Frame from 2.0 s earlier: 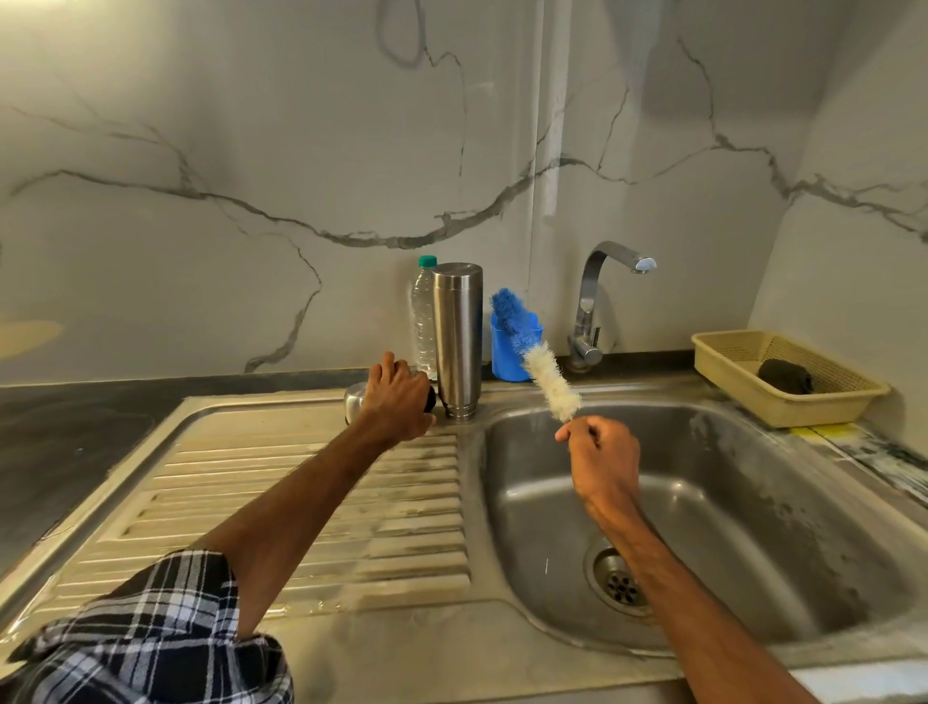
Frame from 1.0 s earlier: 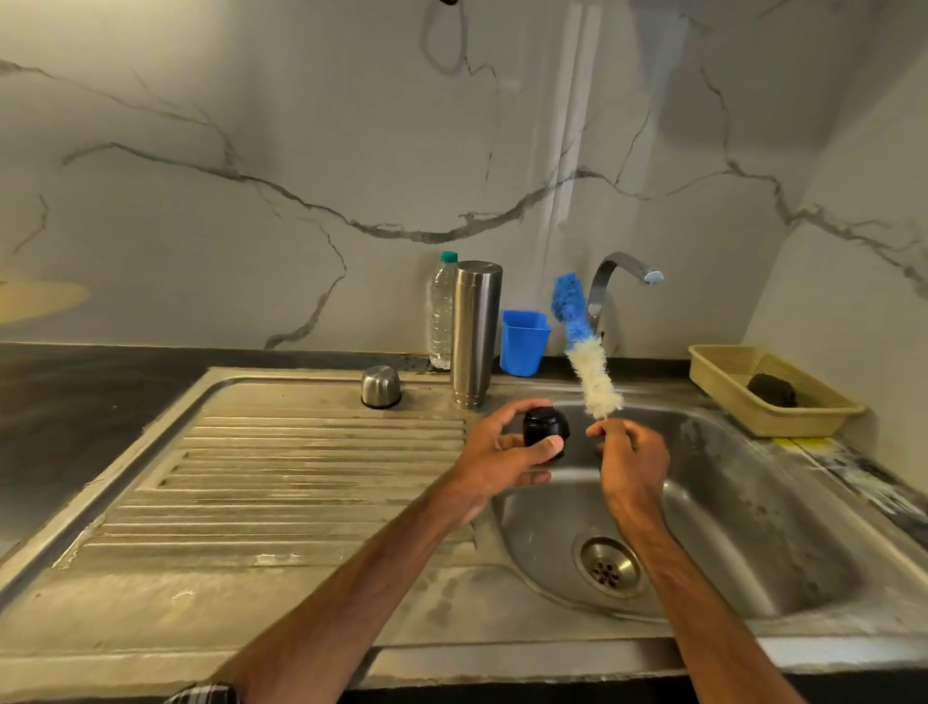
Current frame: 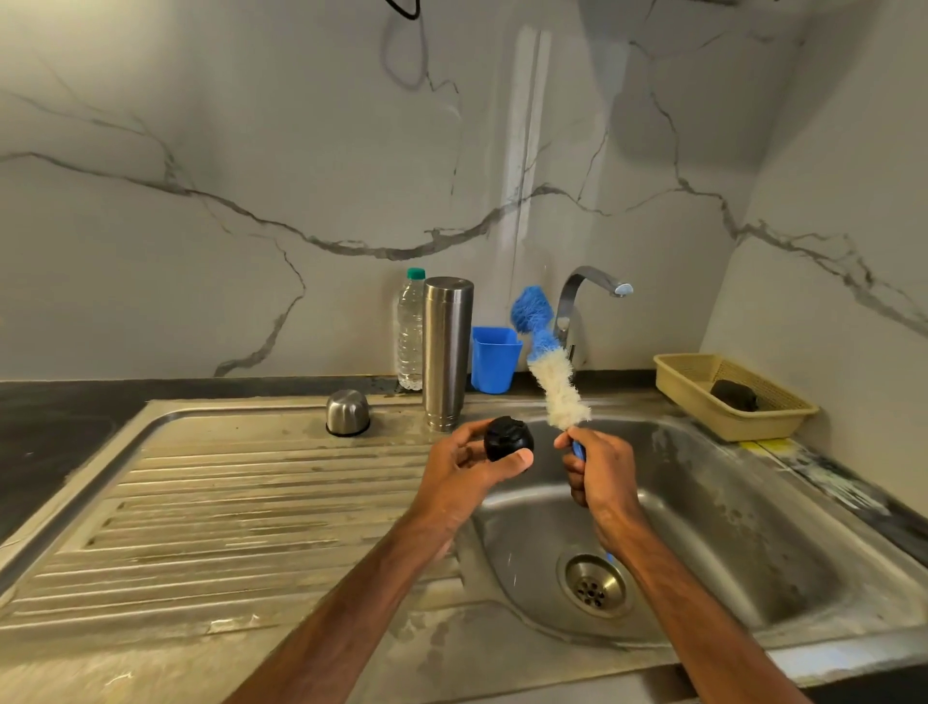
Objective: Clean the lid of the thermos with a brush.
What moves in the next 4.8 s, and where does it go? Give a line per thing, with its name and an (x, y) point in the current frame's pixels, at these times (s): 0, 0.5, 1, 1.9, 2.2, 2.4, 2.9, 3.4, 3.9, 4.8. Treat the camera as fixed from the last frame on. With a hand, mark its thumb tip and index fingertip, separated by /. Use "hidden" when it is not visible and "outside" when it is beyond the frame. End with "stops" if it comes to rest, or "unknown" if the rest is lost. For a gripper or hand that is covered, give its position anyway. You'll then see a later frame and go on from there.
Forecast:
black thermos lid: (508, 438) (501, 430) (500, 435) (488, 438) (528, 461) (509, 453) (509, 450) (541, 469) (504, 450) (517, 448)
blue and white bottle brush: (561, 396) (541, 391) (531, 412) (517, 431) (542, 421) (535, 435) (539, 439) (557, 427) (539, 441) (549, 427)
left hand: (530, 457)/(507, 421) (509, 440)/(491, 418) (520, 451)/(500, 418) (515, 453)/(503, 411) (549, 480)/(538, 446) (535, 469)/(522, 432) (536, 467)/(522, 432) (568, 486)/(551, 457) (534, 454)/(522, 439) (532, 451)/(525, 446)
right hand: (568, 436)/(555, 447) (559, 432)/(533, 445) (557, 447)/(547, 484) (548, 467)/(534, 504) (564, 460)/(545, 494) (563, 471)/(544, 508) (561, 475)/(543, 521) (577, 459)/(560, 507) (567, 474)/(559, 525) (568, 465)/(553, 518)

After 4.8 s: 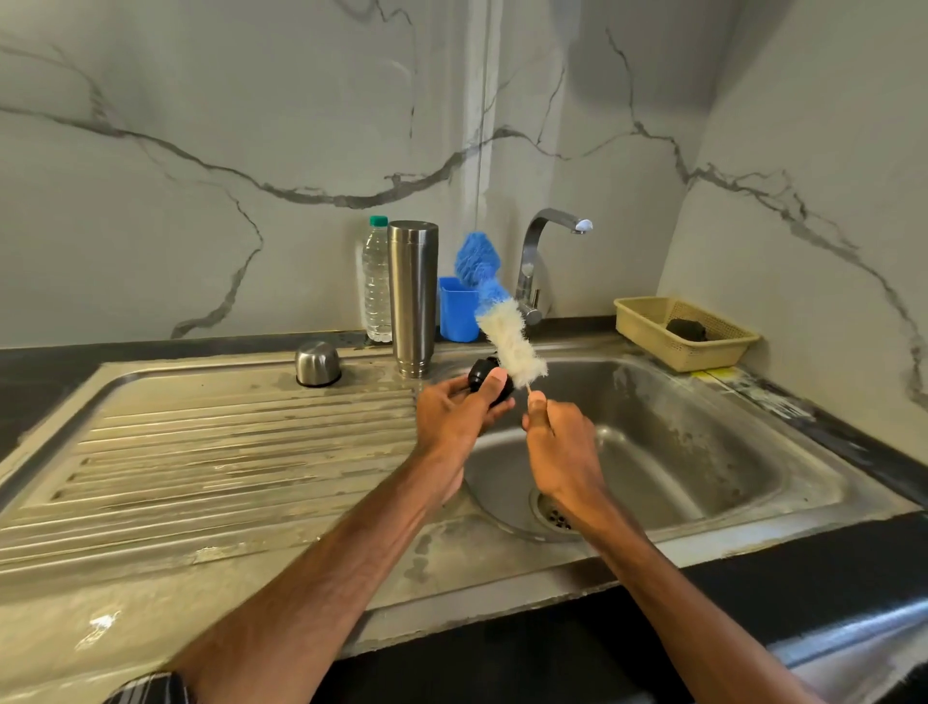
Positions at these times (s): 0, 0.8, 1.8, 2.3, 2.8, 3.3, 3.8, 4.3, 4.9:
black thermos lid: (489, 379) (500, 368) (507, 364) (508, 384) (493, 380) (496, 373) (483, 373) (485, 371) (480, 361)
blue and white bottle brush: (518, 354) (530, 366) (534, 365) (534, 359) (527, 357) (535, 356) (523, 363) (520, 348) (519, 357)
left hand: (503, 379)/(495, 378) (517, 393)/(486, 365) (491, 363)/(505, 364) (510, 384)/(517, 360) (510, 384)/(500, 355) (493, 377)/(490, 353) (483, 369)/(479, 353) (490, 369)/(479, 355) (474, 360)/(477, 349)
right hand: (537, 388)/(524, 437) (543, 418)/(548, 409) (548, 410)/(556, 409) (554, 394)/(550, 418) (547, 390)/(538, 422) (554, 388)/(545, 417) (544, 393)/(536, 427) (543, 382)/(529, 419) (540, 390)/(533, 423)

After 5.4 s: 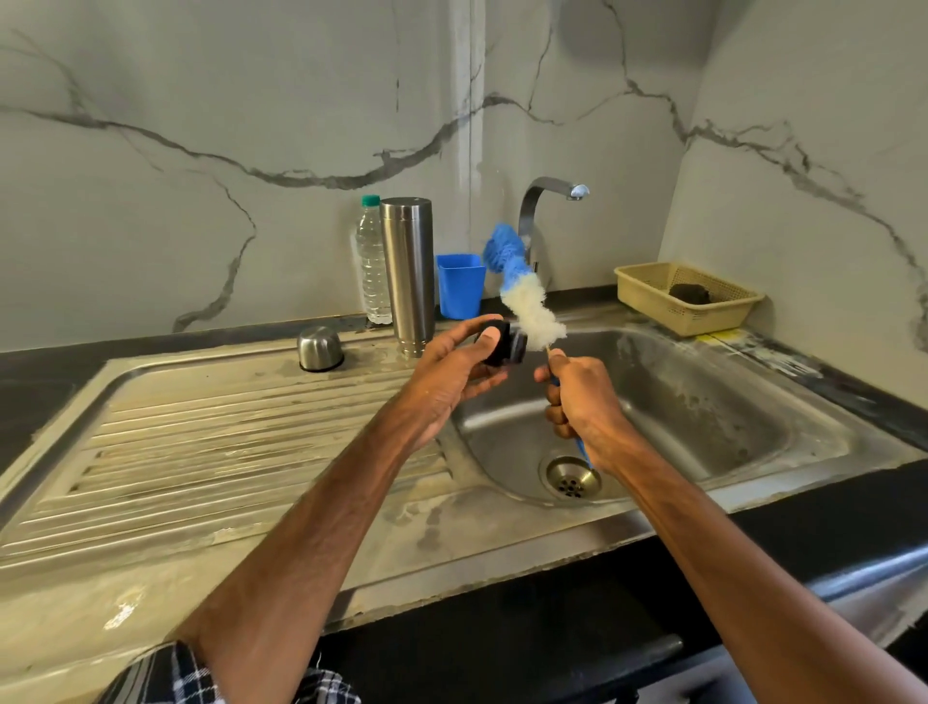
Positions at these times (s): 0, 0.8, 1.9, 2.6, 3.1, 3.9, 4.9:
black thermos lid: (502, 343) (458, 340) (401, 310) (405, 305) (402, 309) (410, 301) (403, 309)
blue and white bottle brush: (536, 318) (527, 337) (501, 357) (510, 355) (507, 355) (514, 348) (503, 358)
left hand: (497, 338)/(504, 322) (473, 348)/(469, 336) (408, 318)/(410, 315) (409, 316)/(412, 309) (407, 309)/(407, 305) (410, 304)/(415, 297) (400, 303)/(406, 304)
right hand: (557, 351)/(535, 379) (559, 373)/(550, 383) (527, 380)/(546, 417) (532, 377)/(552, 418) (530, 379)/(551, 419) (537, 372)/(555, 413) (530, 379)/(554, 421)

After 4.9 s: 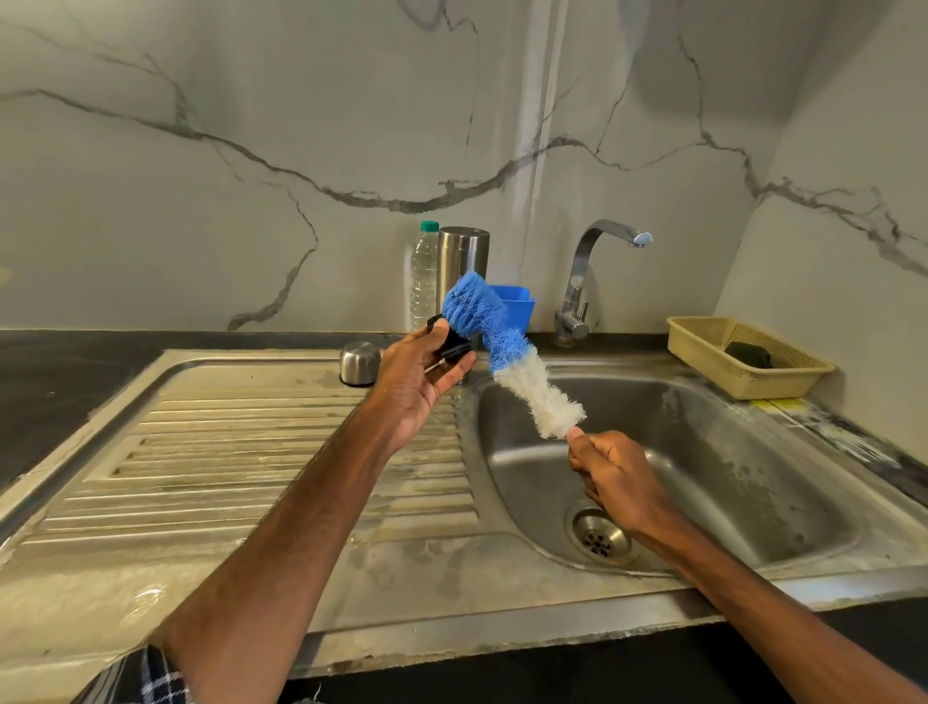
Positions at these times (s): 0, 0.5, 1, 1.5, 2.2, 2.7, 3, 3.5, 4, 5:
left hand: (448, 331)/(453, 333) (442, 326)/(447, 328) (435, 322)/(444, 322) (447, 323)/(455, 328) (437, 323)/(452, 326) (432, 324)/(453, 328) (444, 325)/(456, 323) (451, 339)/(450, 322) (465, 357)/(452, 325) (455, 349)/(448, 320)

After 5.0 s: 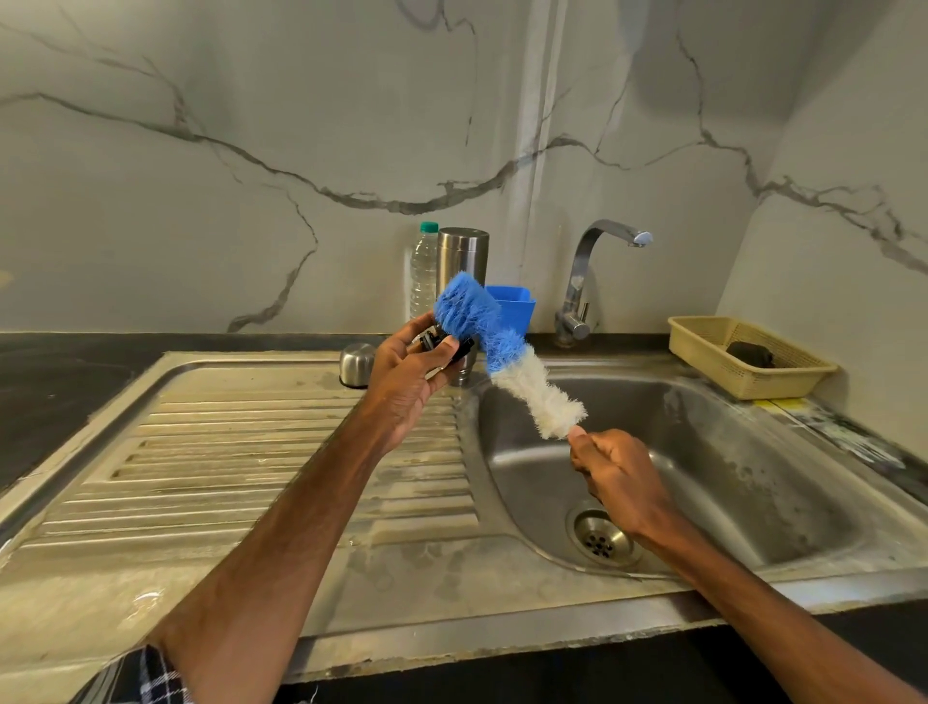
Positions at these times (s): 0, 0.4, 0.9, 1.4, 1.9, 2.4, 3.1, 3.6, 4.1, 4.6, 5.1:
black thermos lid: (447, 343) (449, 339) (448, 323) (451, 331) (447, 334) (447, 335) (456, 348) (526, 388) (552, 413) (555, 420) (541, 422)
blue and white bottle brush: (544, 401) (552, 398) (558, 391) (557, 392) (559, 393) (552, 398) (550, 398) (610, 356) (598, 356) stops
left hand: (454, 350)/(447, 320) (456, 350)/(452, 320) (450, 330)/(442, 312) (452, 341)/(445, 319) (453, 341)/(435, 325) (458, 346)/(438, 326) (473, 362)/(462, 318) (535, 417)/(527, 363) (564, 446)/(563, 386) (566, 442)/(570, 402) (560, 455)/(535, 399)
right hand: (571, 422)/(593, 476) (578, 421)/(593, 470) (584, 421)/(597, 469) (580, 419)/(599, 469) (584, 419)/(601, 472) (581, 421)/(599, 473) (577, 424)/(597, 473) (615, 394)/(595, 418) (565, 421)/(577, 395) (578, 414)/(577, 411) (584, 401)/(582, 425)

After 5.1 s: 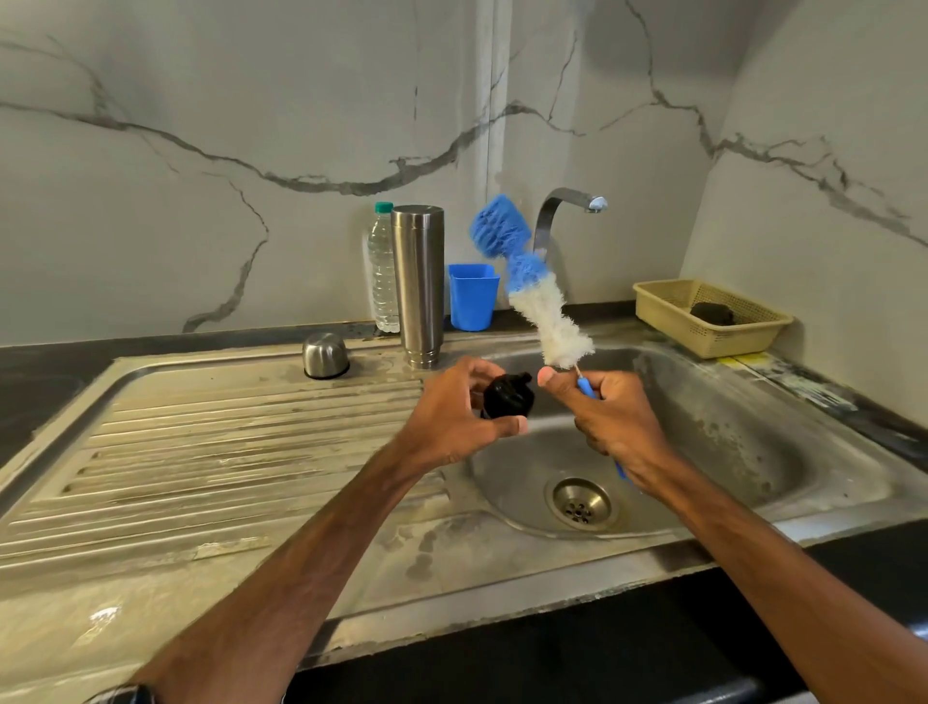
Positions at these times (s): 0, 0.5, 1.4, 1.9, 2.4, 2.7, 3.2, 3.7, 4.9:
black thermos lid: (508, 396) (514, 387) (497, 378) (500, 386) (488, 383) (500, 386) (505, 393) (509, 398) (493, 394)
blue and white bottle brush: (557, 329) (559, 328) (529, 349) (525, 354) (514, 360) (524, 355) (522, 355) (525, 356) (518, 367)
left hand: (528, 428)/(500, 375) (540, 405)/(530, 378) (520, 397)/(506, 371) (524, 410)/(514, 368) (513, 404)/(496, 381) (524, 409)/(507, 384) (523, 415)/(507, 390) (529, 419)/(506, 393) (515, 414)/(490, 394)
right hand: (546, 371)/(547, 396) (536, 390)/(540, 380) (557, 391)/(533, 398) (555, 388)/(539, 411) (542, 392)/(536, 419) (548, 390)/(541, 417) (548, 395)/(541, 422) (548, 394)/(539, 426) (543, 401)/(540, 433)

